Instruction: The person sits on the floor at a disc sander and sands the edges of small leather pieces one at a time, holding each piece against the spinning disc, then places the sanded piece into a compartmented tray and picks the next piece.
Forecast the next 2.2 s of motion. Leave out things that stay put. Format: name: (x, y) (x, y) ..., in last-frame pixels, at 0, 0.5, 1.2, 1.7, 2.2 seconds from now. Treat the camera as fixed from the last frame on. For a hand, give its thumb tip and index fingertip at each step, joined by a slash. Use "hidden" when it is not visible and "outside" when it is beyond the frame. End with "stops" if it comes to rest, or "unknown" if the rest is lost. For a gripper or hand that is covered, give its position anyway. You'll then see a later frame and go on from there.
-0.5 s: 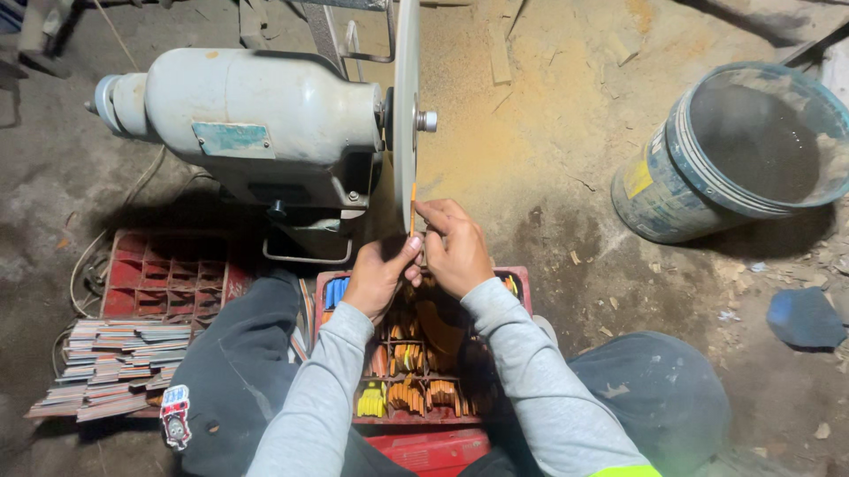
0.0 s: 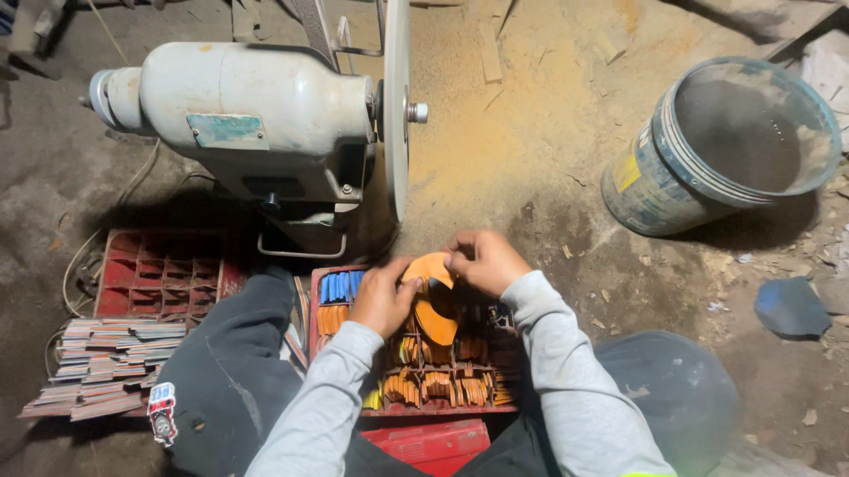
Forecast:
orange leather piece: (427, 269) (449, 284) hidden hidden hidden
orange leather piece: hidden hidden (428, 259) (404, 214) (401, 219)
left hand: (417, 280)/(407, 257) (416, 316)/(439, 299) (419, 282)/(410, 255) (411, 247)/(414, 243) (408, 253)/(413, 251)
right hand: (449, 258)/(447, 258) (474, 278)/(478, 274) (436, 258)/(441, 257) (427, 229)/(413, 202) (422, 235)/(407, 209)

